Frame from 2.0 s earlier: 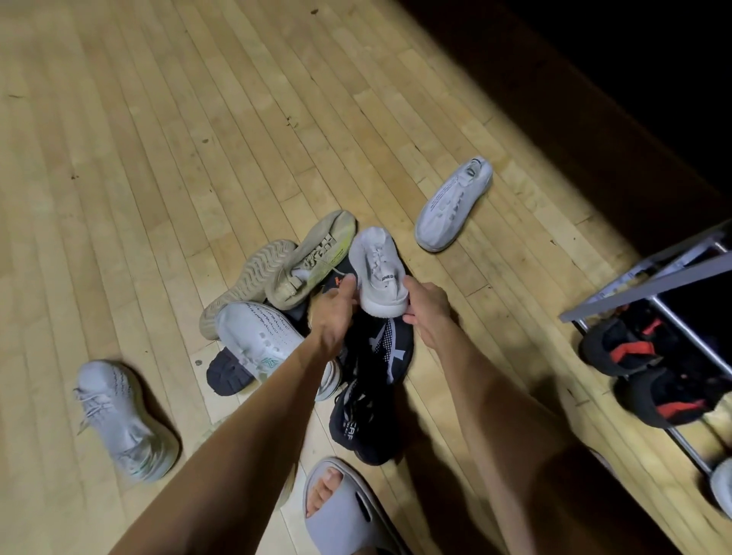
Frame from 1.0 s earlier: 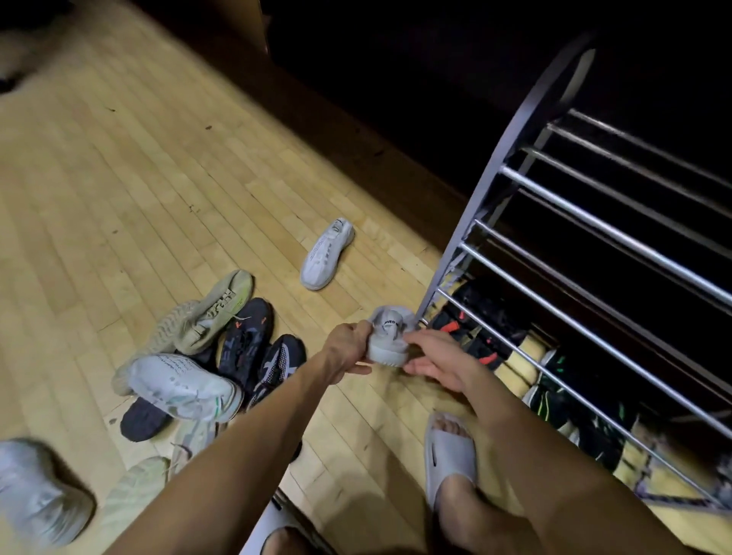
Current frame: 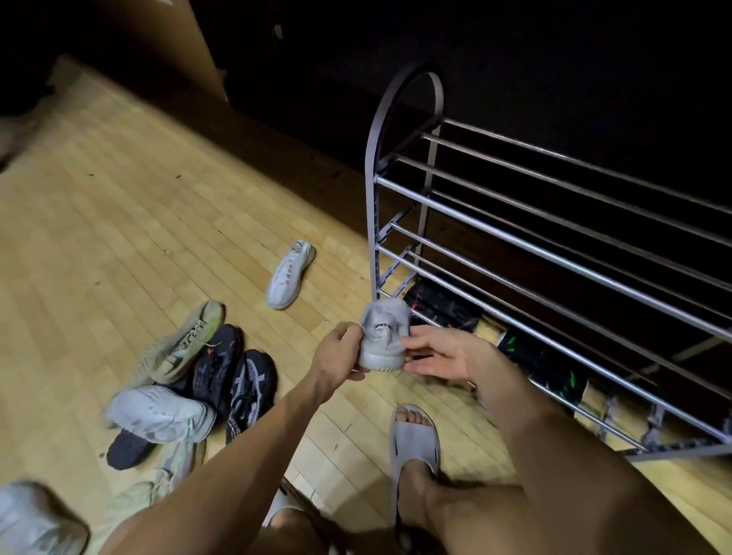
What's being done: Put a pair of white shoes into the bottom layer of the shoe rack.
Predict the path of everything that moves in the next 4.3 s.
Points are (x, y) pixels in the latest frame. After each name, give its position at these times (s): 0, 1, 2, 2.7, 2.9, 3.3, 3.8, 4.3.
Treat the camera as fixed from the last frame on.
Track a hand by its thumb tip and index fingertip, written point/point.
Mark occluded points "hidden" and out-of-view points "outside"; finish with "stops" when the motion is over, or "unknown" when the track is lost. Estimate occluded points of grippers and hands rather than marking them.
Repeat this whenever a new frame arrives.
white sneaker: (384, 334) (417, 299) (422, 281) stops
left hand: (356, 331)/(368, 337) (382, 329)/(399, 308) (389, 303)/(400, 288) (388, 287)/(392, 285) (362, 289)/(374, 287) (264, 292)/(281, 292) (196, 313)/(214, 313) (218, 309)/(234, 313)
right hand: (398, 347)/(393, 339) (417, 336)/(424, 312) (426, 311)/(429, 302) (426, 302)/(429, 298) (426, 313)/(420, 310) (369, 305)/(358, 315) (318, 293)/(308, 309) (314, 278)/(307, 290)

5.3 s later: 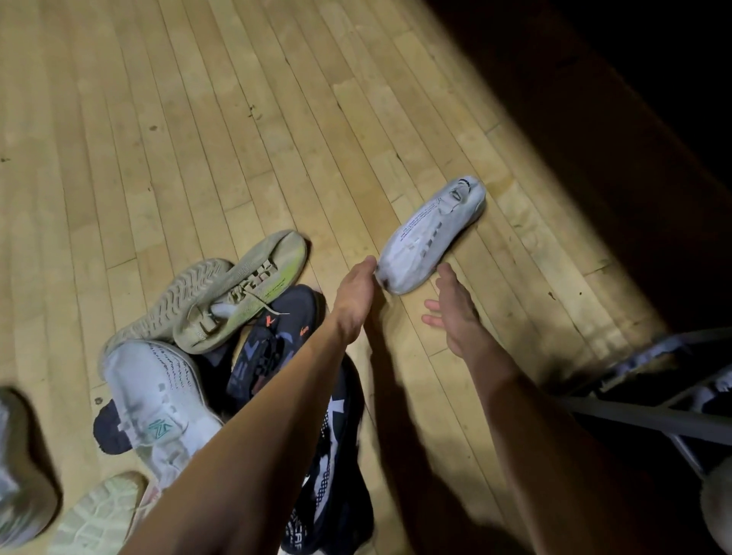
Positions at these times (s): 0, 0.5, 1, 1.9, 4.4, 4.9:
white sneaker: (430, 235) (431, 237) (398, 255) outside outside outside
left hand: (371, 258)/(388, 269) (385, 265)/(392, 267) (341, 254)/(356, 250) outside outside outside
right hand: (442, 261)/(433, 270) (445, 253)/(432, 263) (480, 237)/(444, 247) outside unknown

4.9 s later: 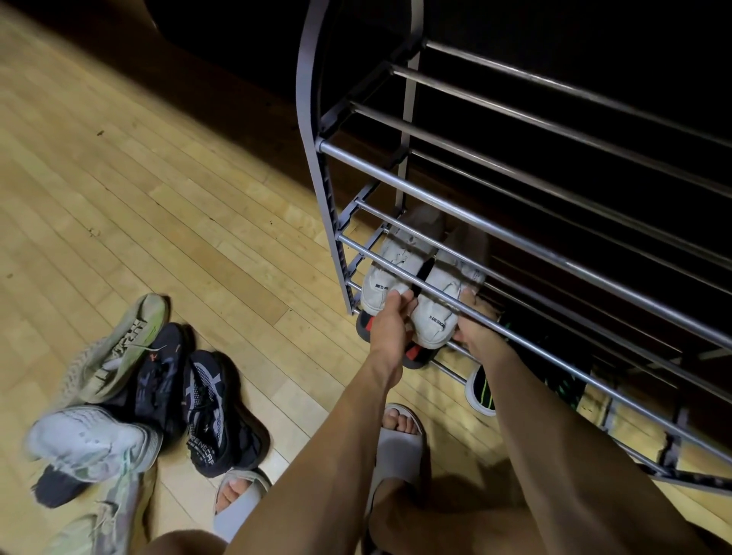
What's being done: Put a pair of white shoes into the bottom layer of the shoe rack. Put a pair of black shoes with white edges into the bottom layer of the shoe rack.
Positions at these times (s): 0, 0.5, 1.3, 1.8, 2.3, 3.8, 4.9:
left hand: (396, 291)/(418, 298) (374, 288)/(400, 298) outside outside outside outside/(16, 418) (195, 431)/(205, 434)

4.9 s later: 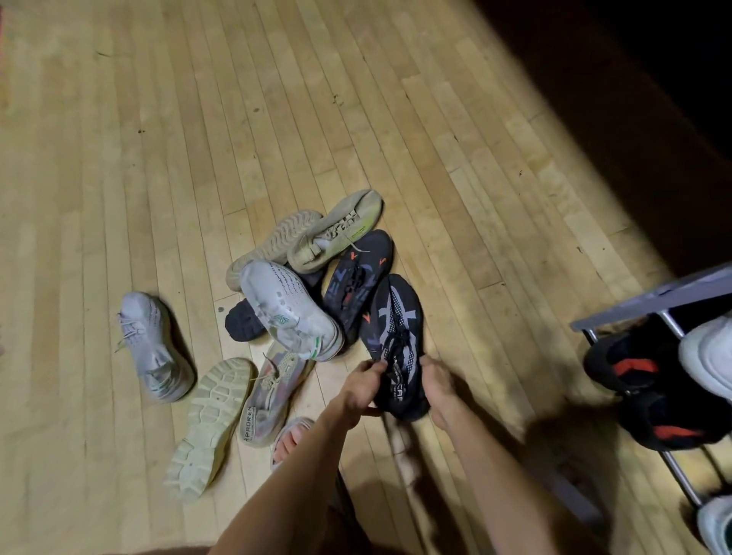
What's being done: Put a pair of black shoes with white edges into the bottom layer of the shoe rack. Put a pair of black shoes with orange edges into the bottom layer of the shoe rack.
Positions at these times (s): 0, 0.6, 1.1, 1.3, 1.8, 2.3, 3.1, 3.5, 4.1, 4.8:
black sneaker with white pattern: (397, 343) (452, 330) (683, 421) outside outside outside outside outside outside outside
left hand: (387, 361)/(389, 367) (435, 355)/(453, 365) (647, 480)/(679, 486) outside outside outside outside outside outside outside
right hand: (422, 364)/(404, 369) (486, 357)/(463, 357) outside/(682, 487) outside outside outside outside outside outside outside

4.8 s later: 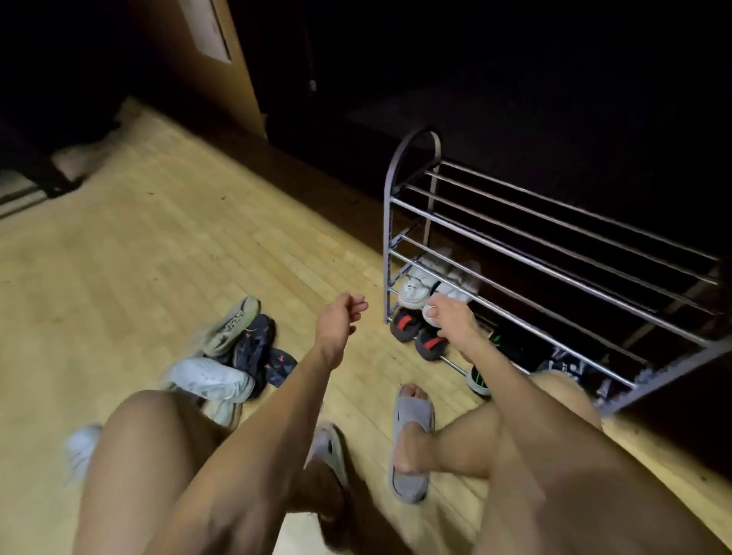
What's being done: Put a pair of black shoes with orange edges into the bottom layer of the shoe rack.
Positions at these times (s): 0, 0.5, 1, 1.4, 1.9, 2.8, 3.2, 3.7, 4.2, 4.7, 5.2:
black sneaker with white pattern: (178, 405) (178, 405) (178, 405) (178, 405) (178, 405) (185, 403) (187, 383) (156, 361) (226, 294) (404, 309) (482, 333)
left hand: (348, 296)/(368, 301) (235, 331)/(255, 333) (200, 350)/(219, 348) (174, 363)/(194, 361) (164, 385)/(181, 380) (161, 403)/(176, 409) (164, 386)/(174, 389) (130, 374)/(134, 377) (217, 302)/(210, 300) (403, 312)/(396, 296) (490, 347)/(487, 330)
right hand: (430, 300)/(424, 309) (326, 297)/(319, 309) (277, 297)/(271, 310) (251, 313)/(247, 327) (245, 318)/(246, 332) (255, 338)/(255, 351) (256, 330)/(255, 344) (248, 304)/(244, 321) (286, 275)/(288, 290) (419, 287)/(415, 305) (480, 318)/(482, 332)

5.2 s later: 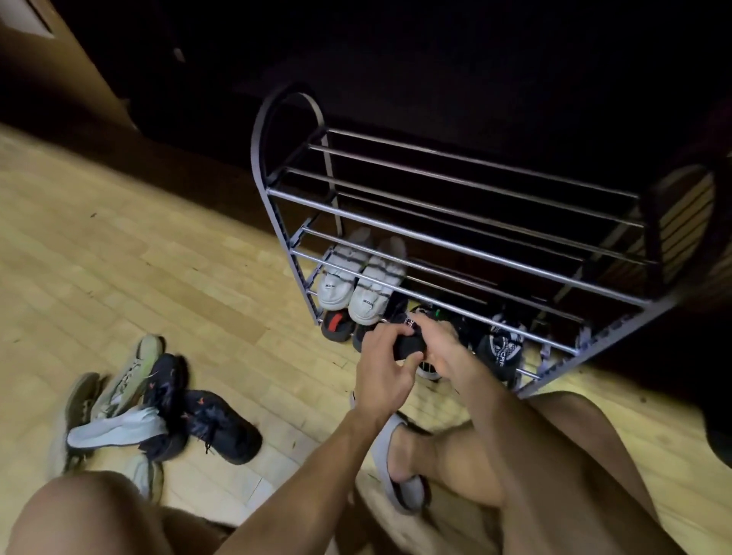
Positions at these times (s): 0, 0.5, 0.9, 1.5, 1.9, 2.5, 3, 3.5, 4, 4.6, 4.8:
black sneaker with white pattern: (408, 339) (426, 325) (445, 312) (449, 313) (448, 308) (415, 348) (415, 348) hidden hidden hidden hidden
left hand: (421, 354)/(413, 333) (403, 340)/(411, 337) (423, 338)/(436, 318) (425, 334)/(438, 321) (386, 316)/(393, 314) (190, 334)/(216, 335) outside/(0, 444) (50, 465)/(89, 461) (132, 438)/(157, 438) (184, 429)/(203, 433) (186, 428)/(208, 426)
right hand: (407, 314)/(414, 326) (432, 327)/(435, 317) (461, 312)/(464, 307) (464, 303)/(468, 306) (450, 324)/(456, 329) (309, 329)/(303, 343) (136, 329)/(143, 342) (186, 343)/(191, 359) (203, 368)/(215, 385) (223, 395)/(240, 407) (233, 398)/(249, 410)

